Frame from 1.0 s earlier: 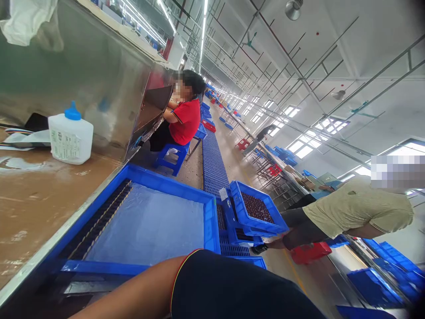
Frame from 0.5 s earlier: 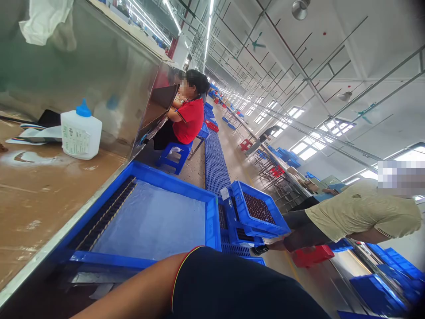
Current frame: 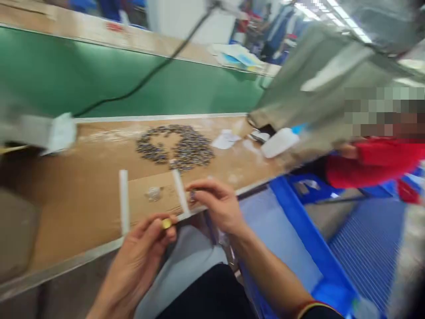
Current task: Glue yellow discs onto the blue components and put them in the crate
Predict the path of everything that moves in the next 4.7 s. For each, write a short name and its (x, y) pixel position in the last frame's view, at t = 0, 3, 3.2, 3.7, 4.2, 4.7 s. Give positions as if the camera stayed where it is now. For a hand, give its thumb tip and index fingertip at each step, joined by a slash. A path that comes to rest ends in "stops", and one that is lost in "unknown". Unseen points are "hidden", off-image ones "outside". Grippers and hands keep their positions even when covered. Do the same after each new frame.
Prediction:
small yellow disc: hidden (173, 232) (132, 242) (138, 239) (139, 236) (122, 240)
small blue component with metal pins: (193, 195) (175, 225) (159, 206) (145, 221) (142, 232) (140, 203)
right hand: (187, 196)/(185, 189) (168, 231)/(162, 225) (167, 210)/(163, 199) (150, 221)/(144, 213) (151, 235)/(134, 232) (149, 198)/(138, 200)

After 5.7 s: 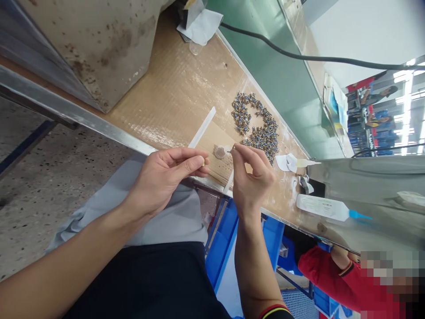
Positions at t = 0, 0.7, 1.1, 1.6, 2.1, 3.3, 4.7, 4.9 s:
small yellow disc: (203, 162) (204, 163) (206, 164) (208, 165) (211, 167) (235, 181) (237, 182) (240, 179)
small blue component with metal pins: (231, 152) (229, 152) (235, 152) (236, 153) (246, 166) (242, 183) (245, 185) (241, 184)
left hand: (209, 158)/(208, 155) (209, 158)/(208, 156) (209, 158)/(208, 157) (211, 159)/(207, 157) (213, 168)/(211, 162) (239, 187)/(232, 173) (236, 186)/(236, 180) (237, 184)/(238, 178)
right hand: (240, 151)/(233, 147) (238, 151)/(230, 147) (244, 152)/(237, 149) (244, 154)/(239, 150) (252, 167)/(254, 162) (244, 184)/(259, 182) (244, 194)/(263, 194) (239, 199)/(255, 198)

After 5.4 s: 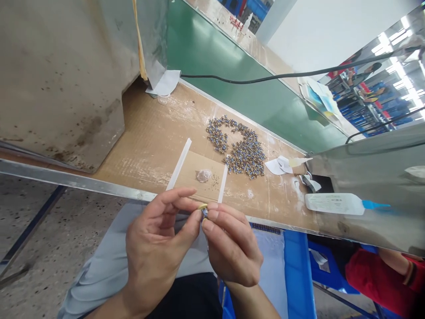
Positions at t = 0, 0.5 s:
right hand: (206, 227)/(208, 226) (214, 209)/(215, 202)

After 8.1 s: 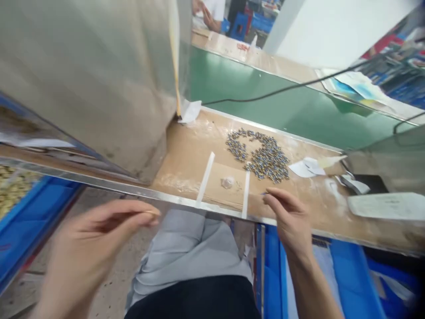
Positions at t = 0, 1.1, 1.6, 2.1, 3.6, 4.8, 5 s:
small yellow disc: (157, 215) (225, 215) (225, 211) (213, 193) (212, 196) (212, 195) (215, 199)
small blue component with metal pins: (264, 194) (228, 215) (249, 193) (245, 184) (232, 181) (240, 181) (247, 184)
left hand: (169, 209)/(164, 206) (228, 217)/(224, 219) (227, 217)/(224, 207) (217, 196)/(213, 190) (216, 196)/(214, 192) (215, 196)/(214, 190) (218, 199)/(217, 194)
right hand: (266, 198)/(268, 193) (230, 217)/(230, 213) (253, 198)/(250, 195) (251, 185)/(246, 183) (238, 180)/(230, 178) (245, 181)/(239, 178) (252, 185)/(248, 181)

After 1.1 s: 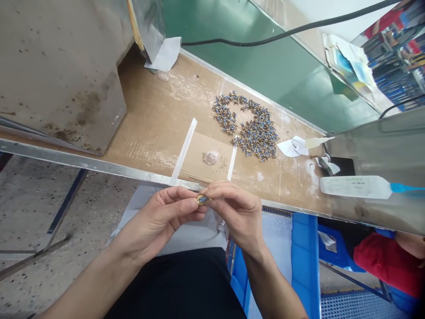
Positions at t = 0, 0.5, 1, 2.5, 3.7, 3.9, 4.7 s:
small yellow disc: (200, 199) (200, 194) (187, 172) (186, 174) (186, 174) (189, 179) (204, 189)
small blue component with metal pins: (204, 199) (232, 172) (227, 161) (212, 157) (222, 157) (231, 161) (209, 189)
left hand: (203, 201)/(198, 203) (203, 201)/(200, 189) (192, 175)/(188, 167) (190, 176)/(189, 170) (189, 175)/(188, 168) (192, 179)/(192, 172) (205, 186)/(208, 184)
right hand: (206, 201)/(206, 197) (235, 177)/(232, 175) (235, 162)/(229, 160) (220, 156)/(211, 154) (229, 157)/(222, 154) (237, 163)/(232, 157) (224, 189)/(212, 188)

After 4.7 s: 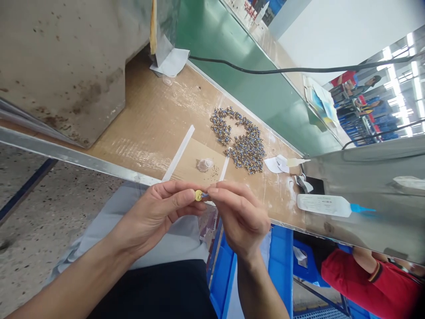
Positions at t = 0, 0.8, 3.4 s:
right hand: (218, 197)/(209, 194) (217, 199)/(205, 196) (206, 213)/(211, 205)

